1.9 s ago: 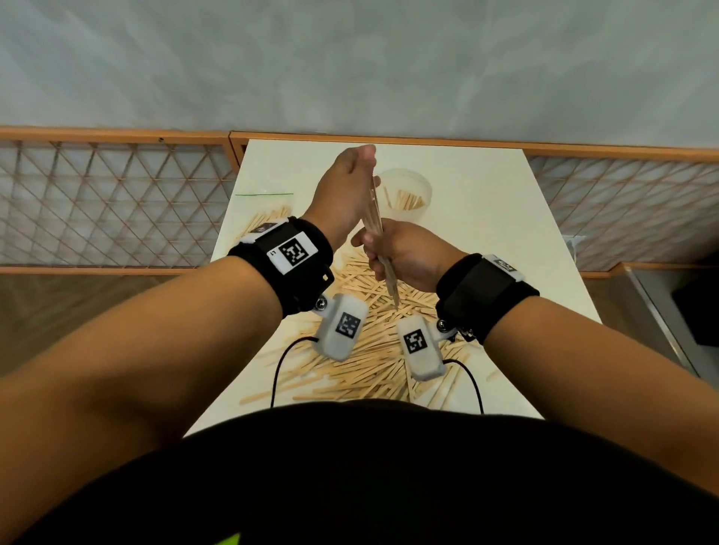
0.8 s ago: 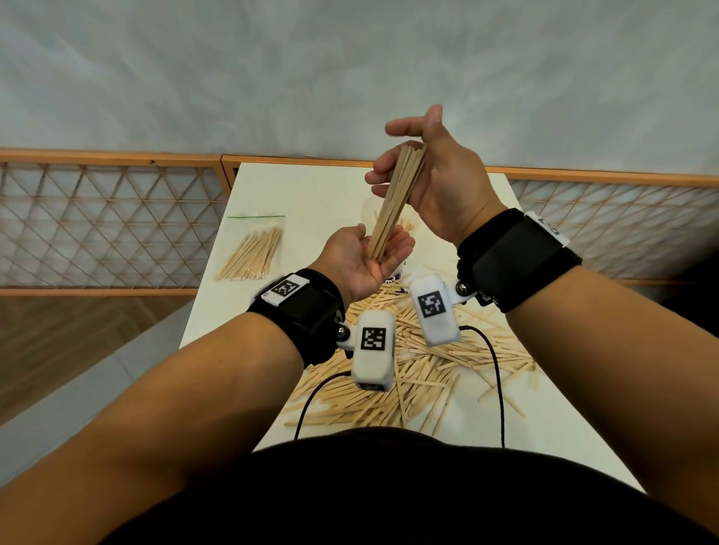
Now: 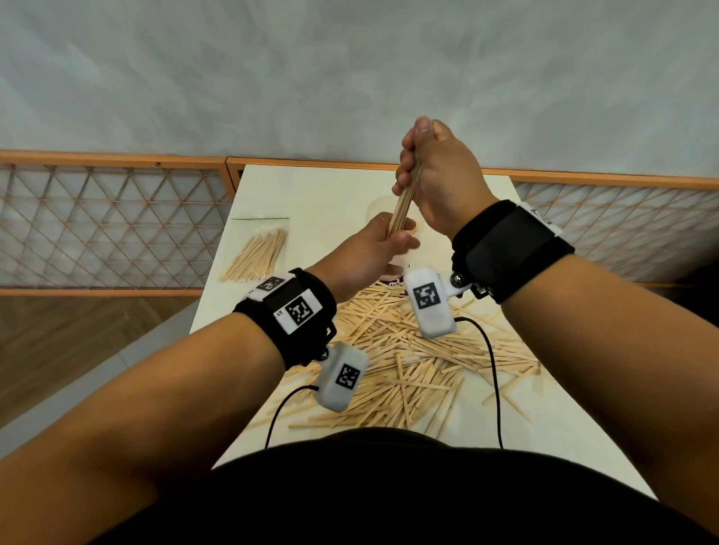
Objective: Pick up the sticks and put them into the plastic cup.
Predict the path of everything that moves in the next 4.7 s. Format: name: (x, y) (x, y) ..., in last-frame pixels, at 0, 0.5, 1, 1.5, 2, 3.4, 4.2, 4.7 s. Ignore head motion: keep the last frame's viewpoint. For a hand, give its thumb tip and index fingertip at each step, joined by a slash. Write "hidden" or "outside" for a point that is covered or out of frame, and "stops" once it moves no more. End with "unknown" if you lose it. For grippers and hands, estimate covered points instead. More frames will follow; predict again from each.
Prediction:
left hand: (402, 226)/(413, 227) (400, 218)/(409, 236) (394, 228)/(400, 249) (387, 225)/(397, 242) (331, 256)/(331, 256) (355, 451)/(350, 355) (347, 351)/(349, 345) (324, 347)/(340, 334)
right hand: (422, 124)/(407, 144) (413, 139)/(408, 160) (422, 182)/(412, 172) (410, 181)/(403, 179) (419, 178)/(414, 182) (398, 437)/(376, 368) (418, 356)/(406, 353) (433, 349)/(397, 333)

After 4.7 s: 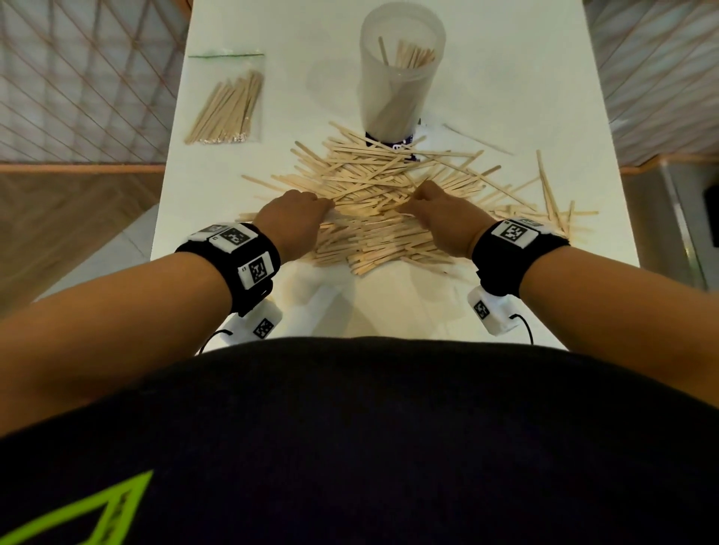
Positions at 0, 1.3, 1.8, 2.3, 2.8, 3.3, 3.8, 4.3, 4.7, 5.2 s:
bundle of wooden sticks: (366, 214) (420, 73) (435, 27) outside (407, 31) (406, 53) outside outside (424, 6) outside
left hand: (311, 220)/(330, 206) (383, 95)/(400, 113) (423, 50)/(425, 90) (366, 78)/(411, 132) (377, 88)/(413, 102) (378, 56)/(413, 104) (415, 82)/(427, 91) (414, 42)/(430, 67) (392, 51)/(403, 80) (343, 96)/(336, 105)
right hand: (439, 223)/(398, 205) (415, 63)/(407, 74) outside outside outside outside outside outside outside outside

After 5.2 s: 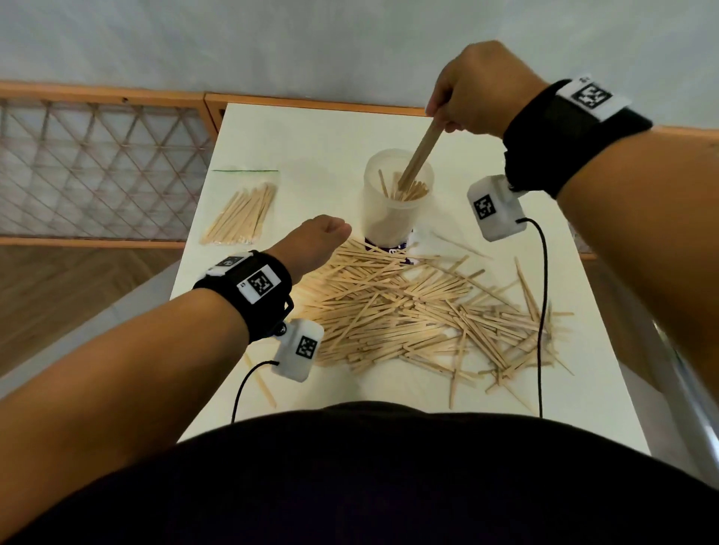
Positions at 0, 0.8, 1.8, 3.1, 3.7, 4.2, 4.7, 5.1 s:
bundle of wooden sticks: hidden hidden (413, 311) (420, 174) (405, 236) (422, 83) (374, 159) (395, 144)
left hand: (352, 225)/(346, 233) (357, 289)/(344, 276) (354, 307)/(349, 314) (432, 193)/(422, 185) (409, 136)/(402, 124) (351, 193)/(402, 220) (359, 195)/(386, 203) (363, 150)/(387, 199)
right hand: (444, 107)/(435, 112) (446, 214)/(446, 221) (469, 305)/(466, 308) (413, 217)/(406, 194) (387, 214)/(379, 220) (404, 61)/(395, 50) (368, 103)/(361, 108) (401, 101)/(398, 103)

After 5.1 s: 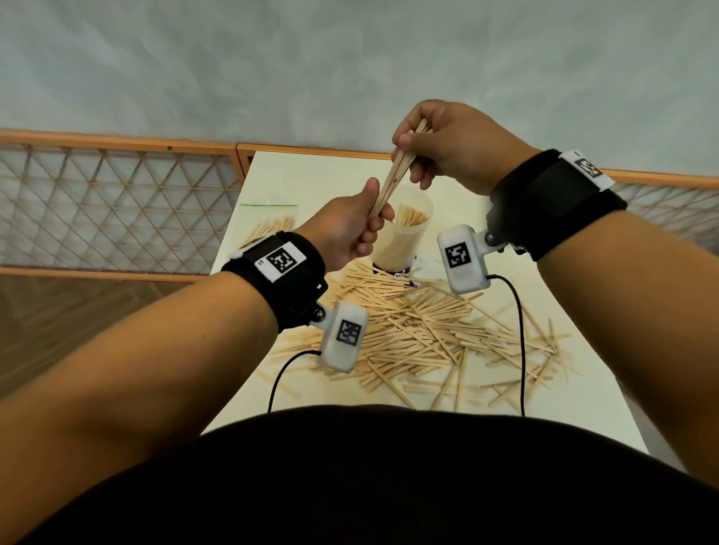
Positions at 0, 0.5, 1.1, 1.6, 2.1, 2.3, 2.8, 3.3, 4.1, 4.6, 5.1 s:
bundle of wooden sticks: (398, 171) (411, 179) (399, 185) hidden hidden hidden hidden hidden hidden hidden hidden
bundle of wooden sticks: hidden hidden hidden hidden hidden hidden hidden (395, 335) (321, 255) (401, 237) (438, 214)
left hand: (372, 177)/(391, 215) (400, 189)/(410, 215) (374, 198)/(369, 201) (338, 247)/(329, 244) (361, 294)/(351, 284) (360, 340)/(350, 301) (348, 345)/(345, 329) (341, 327)/(345, 323) (305, 276)/(308, 275) (392, 238)/(389, 233) (402, 258)/(405, 227)
right hand: (402, 139)/(399, 140) (407, 158)/(406, 162) (426, 159)/(422, 158) (383, 209)/(396, 217) (425, 256)/(427, 258) (444, 332)/(444, 313) (451, 359)/(455, 330) (465, 335)/(458, 333) (382, 270)/(390, 272) (383, 213)/(375, 237) (428, 203)/(419, 209)

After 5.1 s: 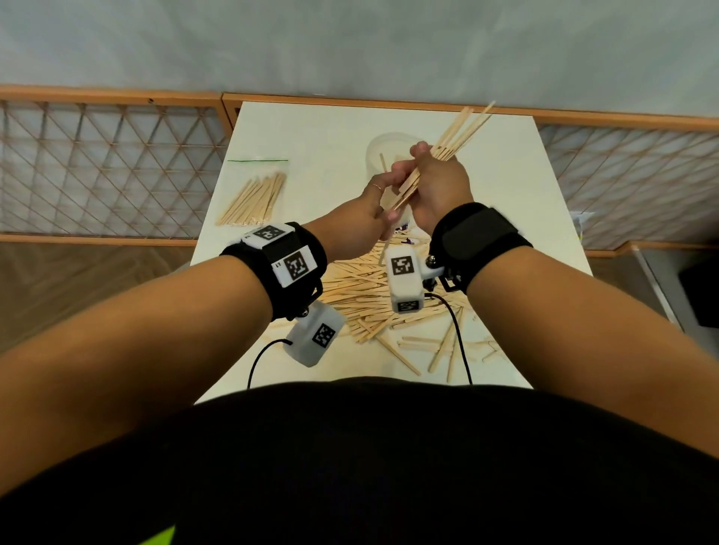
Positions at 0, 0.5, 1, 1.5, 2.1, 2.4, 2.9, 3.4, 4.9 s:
bundle of wooden sticks: (433, 160) (436, 163) (402, 153) (434, 99) (398, 170) (397, 173) (399, 151) (396, 164) (390, 136)
left hand: (393, 209)/(397, 176) (352, 175)/(362, 178) (356, 133)/(372, 146) (367, 199)/(404, 229) (376, 206)/(406, 219) (374, 203)/(401, 214) (370, 187)/(400, 204) (370, 153)/(400, 194) (359, 150)/(365, 168)
right hand: (422, 148)/(413, 155) (416, 135)/(411, 157) (381, 132)/(385, 150) (425, 77)/(418, 98) (397, 114)/(397, 123) (401, 105)/(398, 112) (394, 111)/(388, 109) (424, 59)/(407, 99) (410, 100)/(405, 103)

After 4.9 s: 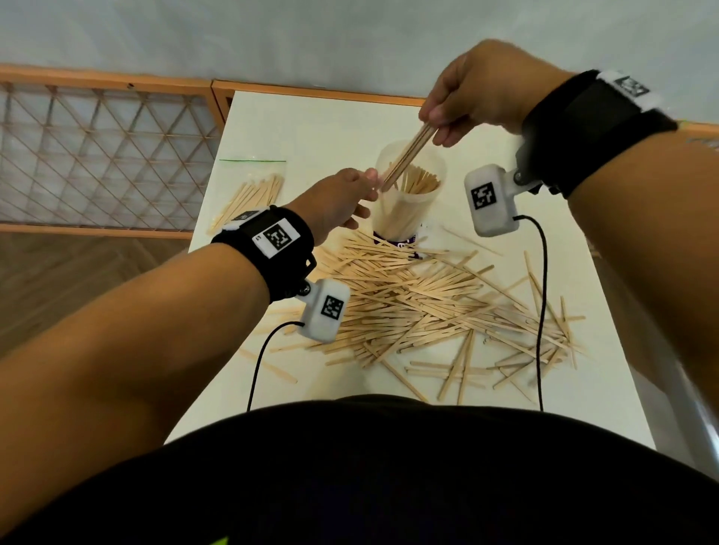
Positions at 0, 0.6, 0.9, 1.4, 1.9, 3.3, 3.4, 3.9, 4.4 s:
bundle of wooden sticks: hidden hidden hidden hidden (404, 307) (432, 213) (431, 208) (437, 194) (406, 195)
left hand: (373, 169)/(377, 186) (332, 236)/(329, 244) (352, 256)/(341, 273) (370, 350)/(353, 295) (357, 315)/(351, 304) (413, 219)/(416, 233) (417, 215)/(418, 236) (409, 213)/(409, 235) (369, 217)/(404, 233)
right hand: (434, 116)/(427, 118) (394, 166)/(398, 171) (441, 151)/(431, 161) (460, 348)/(458, 297) (457, 307)/(449, 301) (416, 186)/(420, 206) (416, 185)/(417, 201) (436, 172)/(430, 175) (409, 138)/(410, 129)

